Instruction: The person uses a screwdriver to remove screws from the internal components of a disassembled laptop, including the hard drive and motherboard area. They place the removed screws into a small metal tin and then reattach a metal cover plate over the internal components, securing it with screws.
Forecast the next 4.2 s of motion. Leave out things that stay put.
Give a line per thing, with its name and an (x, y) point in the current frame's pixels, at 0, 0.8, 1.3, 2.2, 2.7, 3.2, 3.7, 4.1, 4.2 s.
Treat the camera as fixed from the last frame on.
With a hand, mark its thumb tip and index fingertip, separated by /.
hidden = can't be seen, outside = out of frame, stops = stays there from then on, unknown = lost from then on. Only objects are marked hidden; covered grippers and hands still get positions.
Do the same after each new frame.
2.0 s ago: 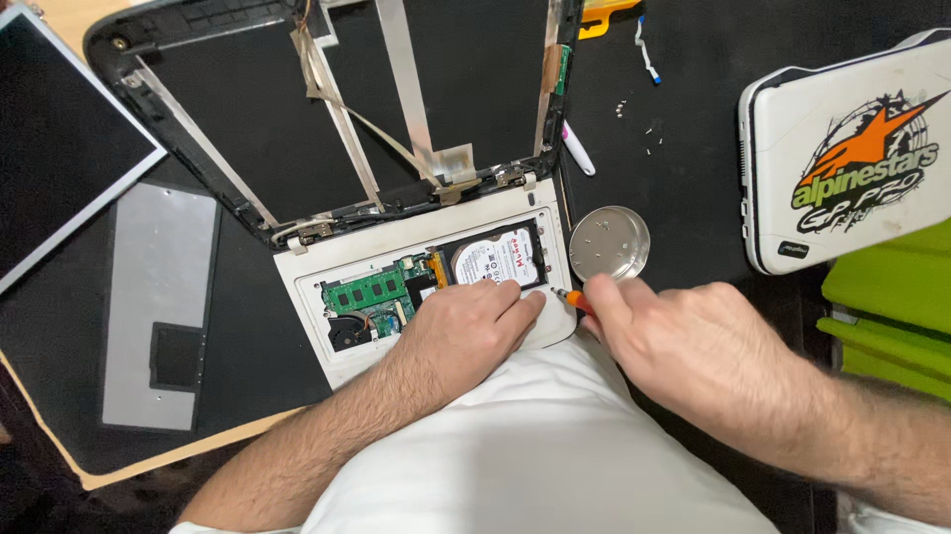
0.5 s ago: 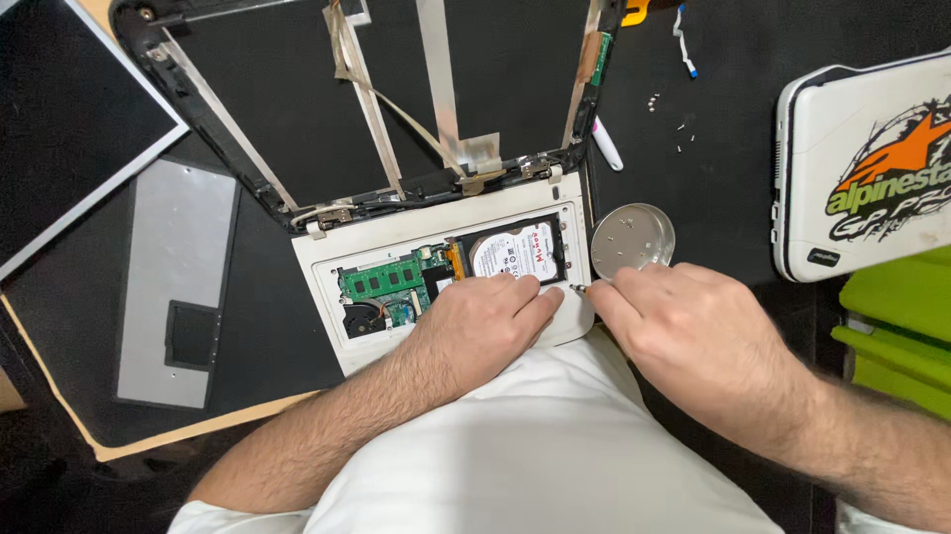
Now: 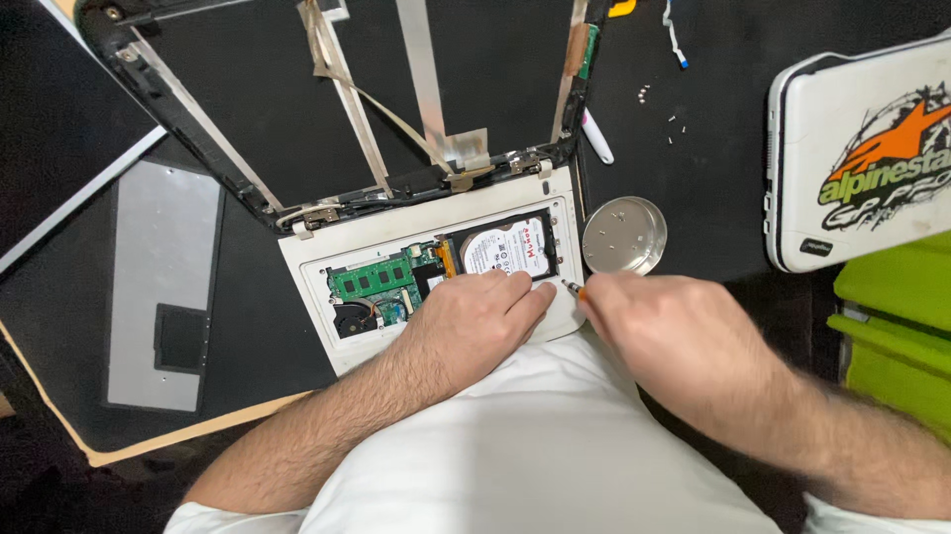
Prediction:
red and orange screwdriver: (585, 297) (639, 334) (698, 317) (562, 366) (592, 358) (616, 359) (617, 356) (610, 348) (606, 348)
gray metal cover plate: (165, 285) (165, 285) (165, 285) (165, 285) (129, 385) (408, 293) (481, 270) (464, 274) (462, 274)
left hand: (536, 305)/(543, 291) (541, 305)/(545, 291) (617, 472)/(639, 470) (204, 357)/(71, 347) (151, 456)/(45, 464) (391, 384)/(352, 309) (475, 338)/(456, 250) (460, 327)/(448, 253) (459, 327)/(450, 252)
right hand: (586, 309)/(615, 321) (621, 329)/(634, 334) (691, 299)/(700, 307) (551, 361)/(562, 356) (583, 352)/(595, 347) (605, 358)/(615, 348) (606, 367)/(617, 347) (590, 363)/(602, 343) (585, 366)/(598, 342)

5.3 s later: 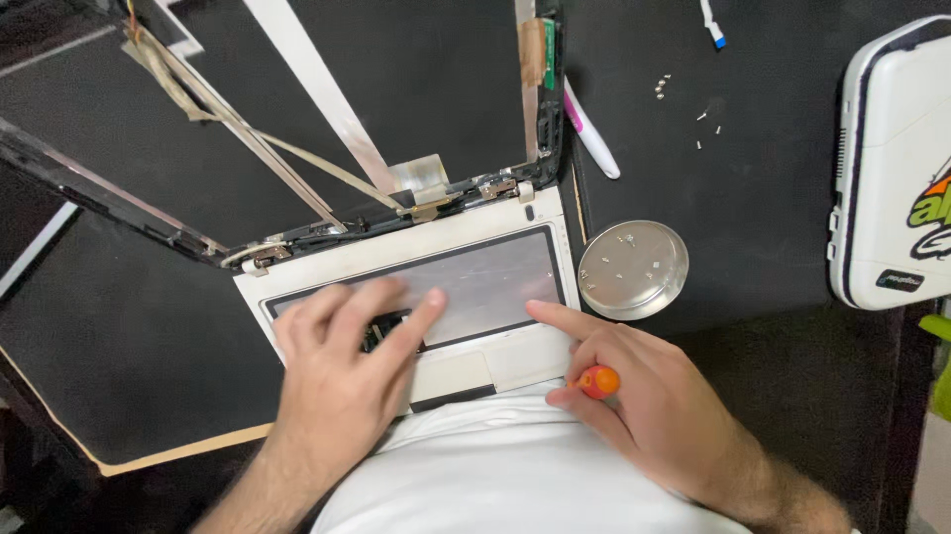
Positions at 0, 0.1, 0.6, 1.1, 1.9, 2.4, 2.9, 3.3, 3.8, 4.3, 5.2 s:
red and orange screwdriver: (597, 381) (599, 380) (755, 365) (713, 317) (676, 326) (621, 324) (619, 322) (620, 318) (578, 291) (558, 283) (571, 285)
tiny silver screw: hidden hidden hidden hidden (582, 288) (544, 273) (542, 274) stops
left hand: (404, 339)/(434, 299) (395, 336)/(415, 295) (526, 309)/(530, 279) (530, 309)/(541, 283) (531, 306)/(534, 282) (525, 301)/(534, 285) (517, 303)/(534, 284) (517, 300)/(534, 285) (515, 304)/(535, 278) (511, 312)/(533, 286) (515, 310)/(533, 287)
right hand: (551, 395)/(584, 390) (554, 391)/(584, 387) (752, 349)/(745, 350) (696, 297)/(714, 304) (667, 323)/(675, 312) (582, 307)/(609, 312) (579, 306)/(607, 311) (584, 300)/(613, 306) (566, 313)/(588, 300) (637, 299)/(625, 324) (541, 291)/(639, 302)

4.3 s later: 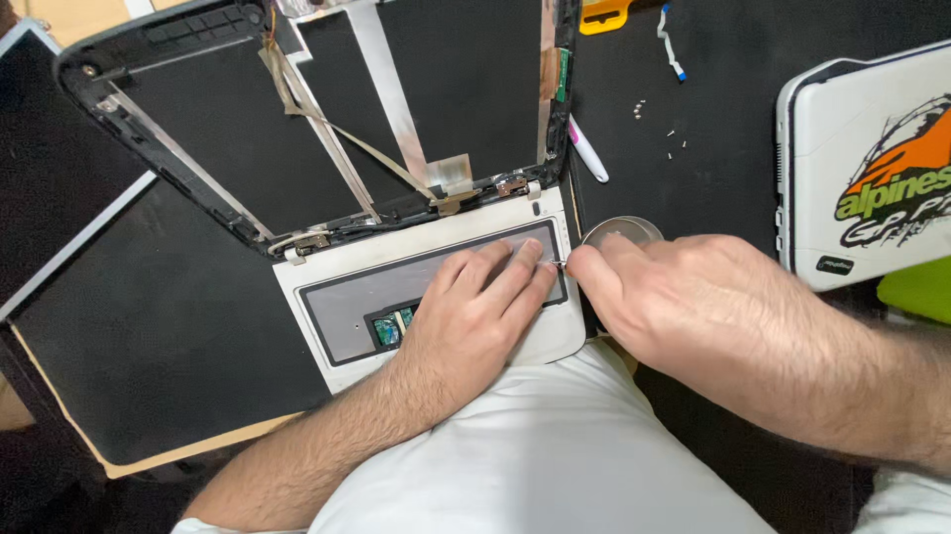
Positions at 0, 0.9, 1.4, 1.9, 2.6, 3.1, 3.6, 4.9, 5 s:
red and orange screwdriver: (568, 266) (580, 264) (580, 268) (574, 270) (580, 263) (573, 265) (567, 267) (656, 479) (677, 516)
disassembled white laptop: (418, 225) (418, 225) (418, 225) (418, 225) (418, 225) (418, 225) (418, 225) (385, 364) (401, 392)
left hand: (528, 292)/(546, 270) (531, 290)/(545, 271) (531, 293)/(547, 271) (535, 297)/(547, 273) (533, 295)/(552, 271) (532, 298)/(549, 272) (525, 315)/(540, 285) (211, 352)/(209, 300) (238, 373)/(226, 316)
right hand: (634, 275)/(626, 295) (554, 271)/(637, 274) (563, 289)/(642, 284) (561, 297)/(630, 287) (560, 276)/(631, 281) (605, 273)/(601, 286) (599, 280)/(608, 280) (570, 503)/(636, 489) outside/(647, 504)

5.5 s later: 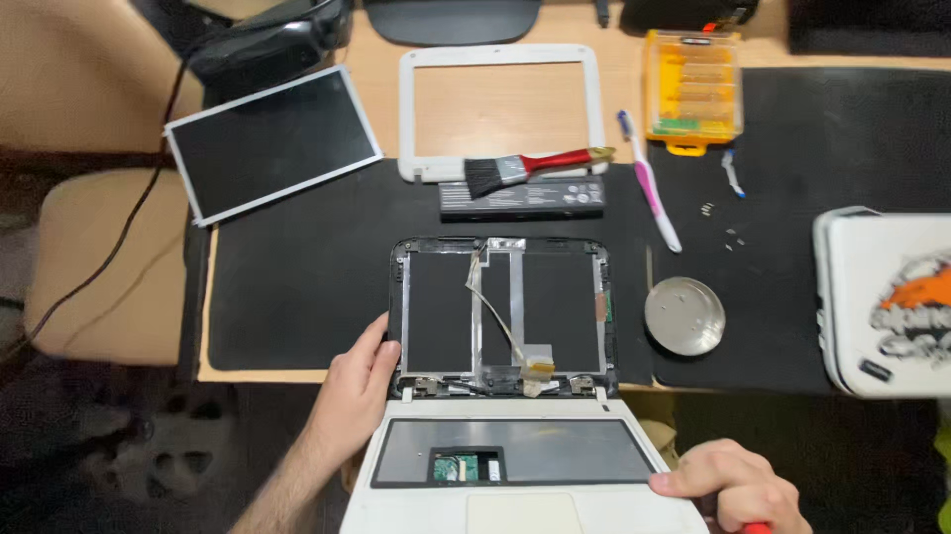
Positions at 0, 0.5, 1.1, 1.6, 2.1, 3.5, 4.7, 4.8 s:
red and orange screwdriver: (755, 527) (713, 417) (653, 363) (632, 315) (699, 382) (654, 458) (649, 436) (649, 435)
LCD screen panel: (275, 144) (275, 144) (292, 158) (329, 234) (531, 360) (491, 437) stops
left hand: (392, 343)/(407, 311) (318, 221)/(264, 147) (287, 232)/(243, 122) (334, 328)/(260, 200) (533, 372)/(536, 373) (508, 357)/(509, 365) (526, 370)/(534, 367) (526, 371)/(532, 364)
right hand: (748, 517)/(730, 525) (727, 430)/(679, 441) (652, 368)/(638, 365) (605, 319)/(568, 325) (640, 381)/(656, 357) (627, 452)/(609, 444) (608, 480)/(596, 456) (615, 454)/(596, 458)

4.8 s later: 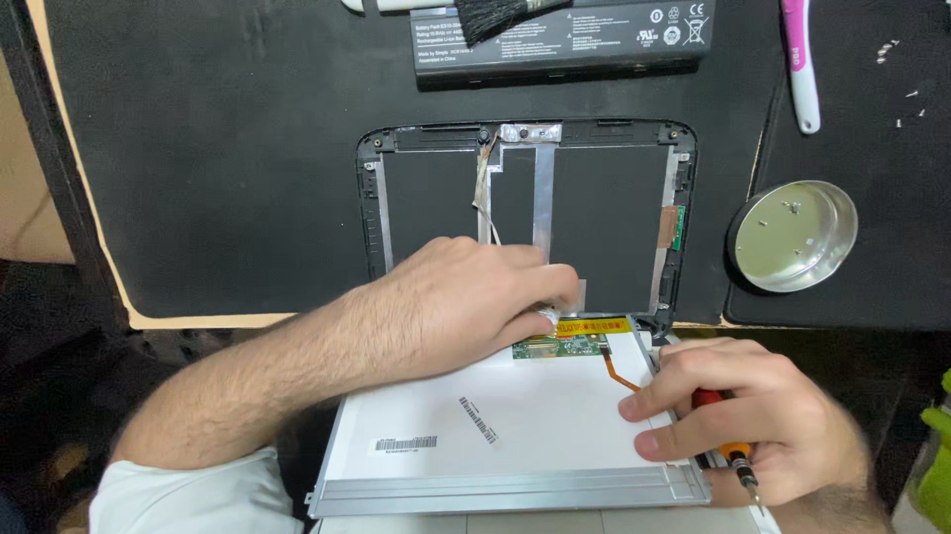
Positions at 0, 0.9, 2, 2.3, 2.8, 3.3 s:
red and orange screwdriver: (730, 442) (760, 472) (752, 470) (749, 467) (746, 464) (750, 475)
LCD screen panel: (502, 417) (515, 409) stops
left hand: (551, 322)/(559, 308) (555, 327)/(545, 326) (555, 316)/(541, 299) (552, 318)/(534, 316) (562, 325)/(555, 321) (554, 322)/(569, 317)
right hand: (678, 468)/(646, 456) (688, 474)/(670, 442) (684, 470)/(648, 431) (680, 476)/(647, 429) (673, 468)/(643, 433) (705, 495)/(644, 441)

